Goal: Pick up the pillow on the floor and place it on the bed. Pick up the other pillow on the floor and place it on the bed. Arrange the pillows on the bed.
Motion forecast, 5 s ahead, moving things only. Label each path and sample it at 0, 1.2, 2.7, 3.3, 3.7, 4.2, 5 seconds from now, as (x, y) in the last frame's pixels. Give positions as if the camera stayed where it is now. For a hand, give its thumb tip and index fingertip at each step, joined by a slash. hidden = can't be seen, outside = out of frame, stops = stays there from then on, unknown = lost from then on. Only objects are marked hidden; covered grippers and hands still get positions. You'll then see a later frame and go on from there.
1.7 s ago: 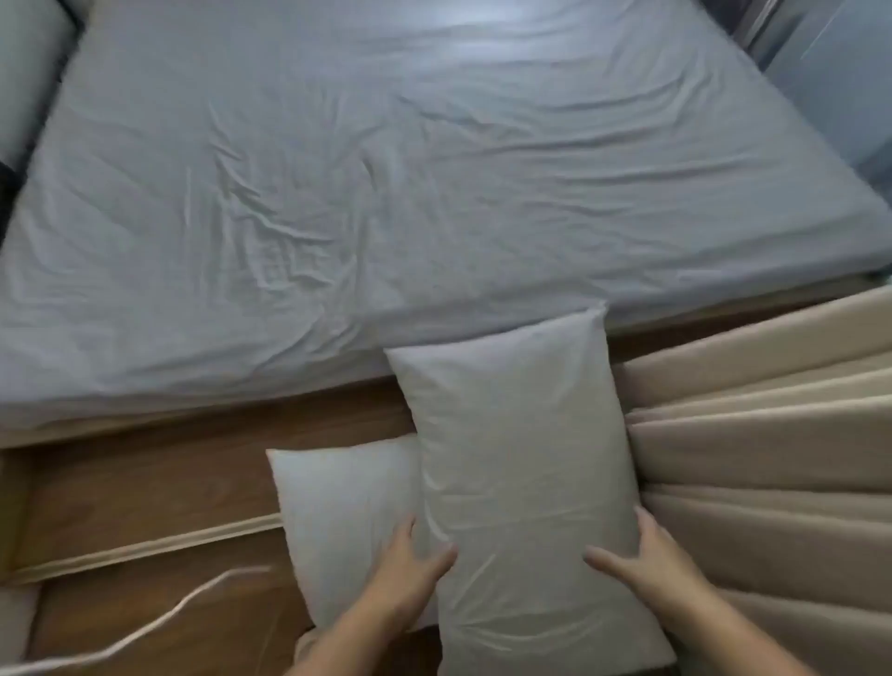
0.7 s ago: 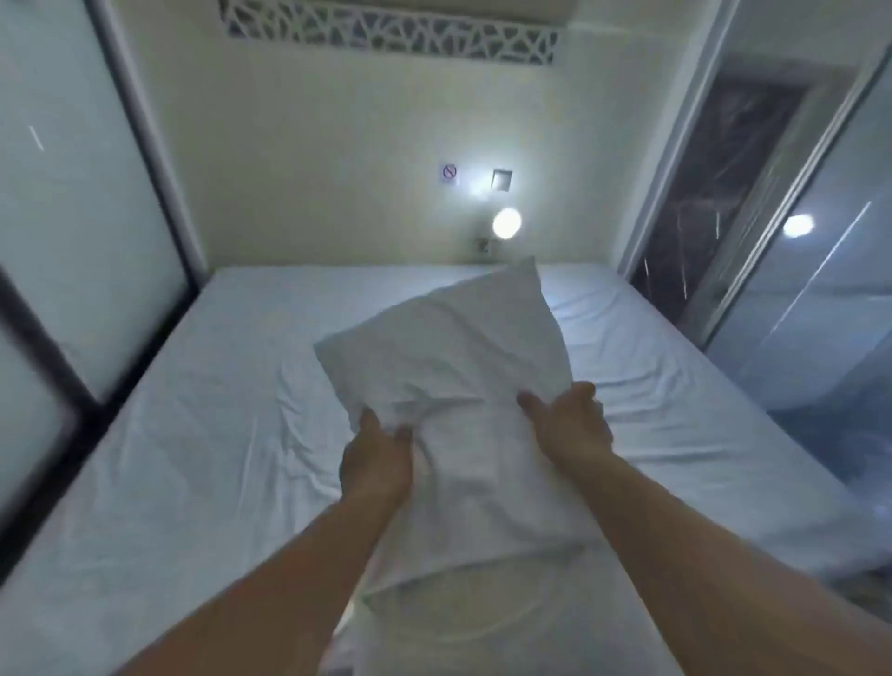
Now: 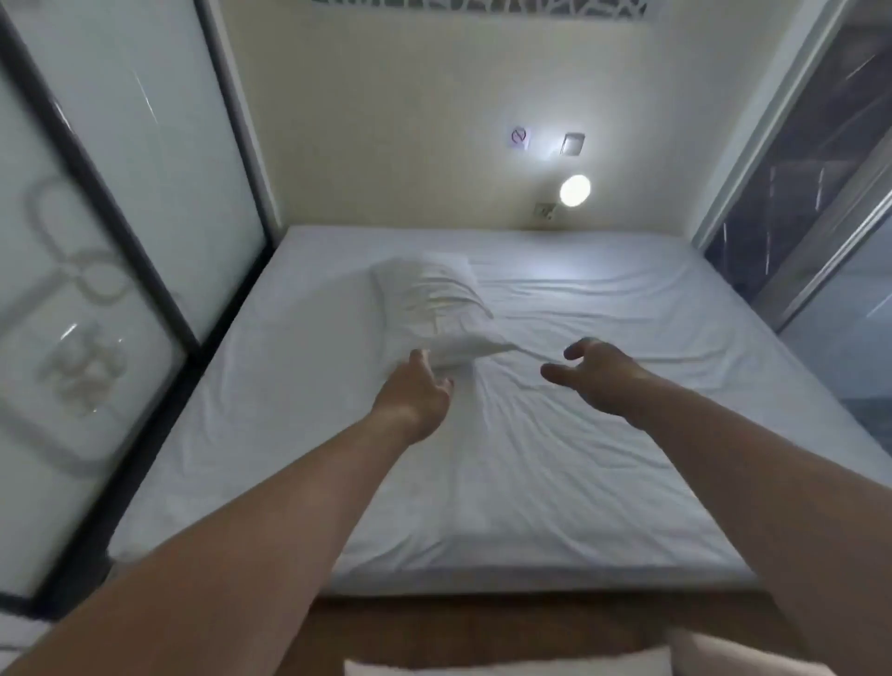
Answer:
white pillow: (435, 309) (431, 292) stops
white pillow: (509, 666) outside (422, 278) (431, 319) (428, 310) (364, 202) (317, 270)
left hand: (451, 378)/(424, 353) outside/(434, 675) (421, 278)/(412, 267) (416, 305)/(409, 301) (417, 299)/(411, 301) (358, 209)/(351, 210) (299, 264)/(281, 265)
right hand: (537, 368)/(563, 357) outside (426, 273)/(434, 260) (424, 305)/(430, 295) (424, 294)/(433, 296) (362, 204)/(373, 207) (338, 268)/(371, 278)

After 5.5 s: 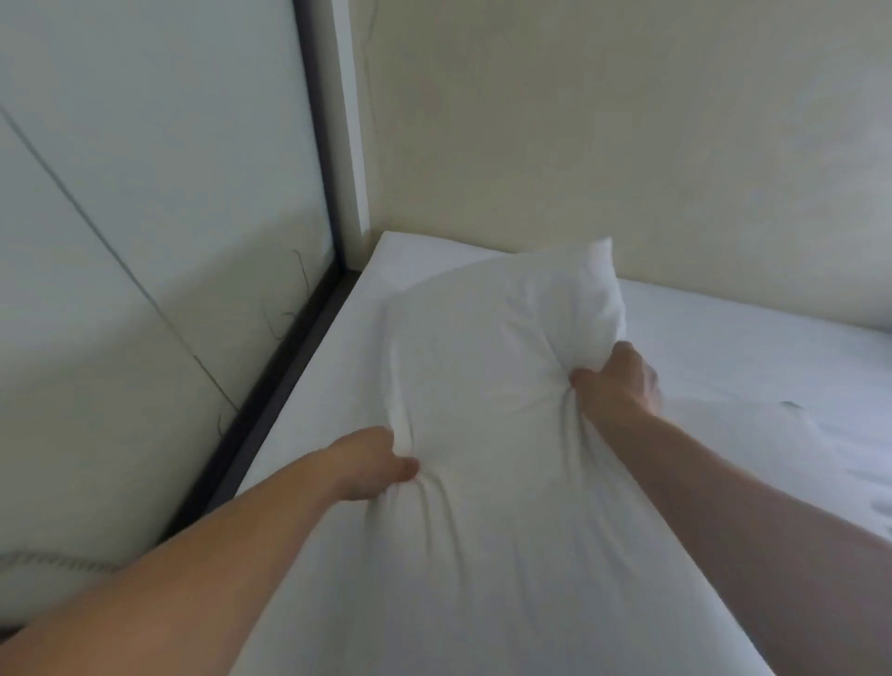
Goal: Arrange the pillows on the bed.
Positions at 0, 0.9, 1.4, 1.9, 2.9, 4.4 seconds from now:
white pillow: (767, 453) (767, 453) (767, 453) (767, 453) (767, 453) outside
white pillow: (502, 460) (563, 537) (518, 391) (461, 415) (437, 425) (437, 421)
left hand: (420, 464)/(400, 468) (511, 479)/(488, 446) (449, 313)/(418, 331) (389, 363)/(380, 370) (355, 377)/(298, 385) outside
right hand: (580, 371)/(600, 367) (530, 605)/(520, 662) (646, 380)/(635, 409) (545, 410)/(604, 398) (518, 472)/(532, 494) outside

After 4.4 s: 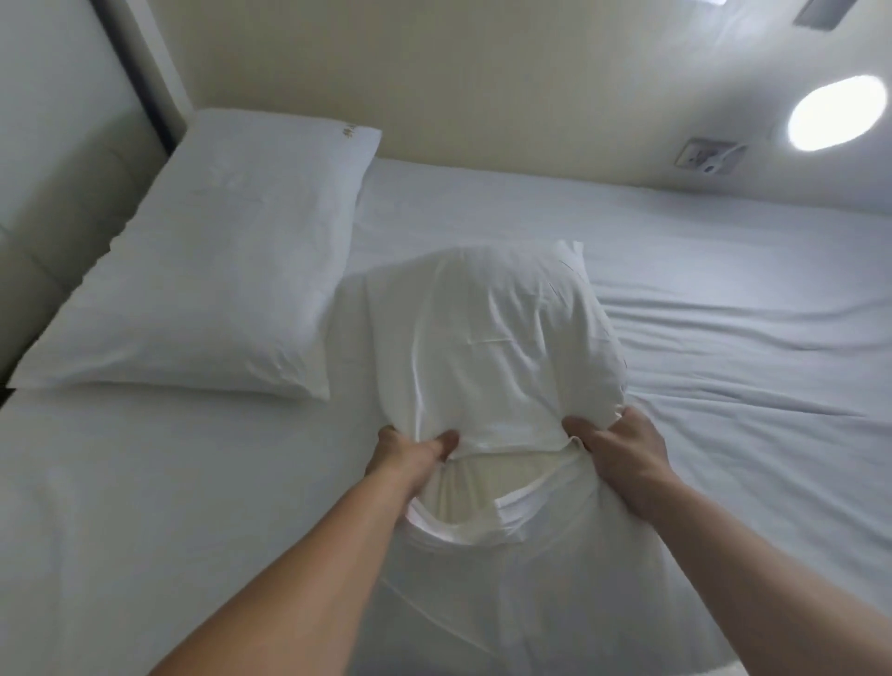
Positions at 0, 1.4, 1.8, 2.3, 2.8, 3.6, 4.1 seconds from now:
white pillow: (516, 453) (221, 608) (210, 595) (218, 569) (120, 641) (87, 611) outside
left hand: (461, 432)/(413, 437) outside outside outside outside outside outside
right hand: (566, 421)/(589, 425) outside outside/(209, 633) (238, 603)/(250, 587) outside outside/(136, 666) outside

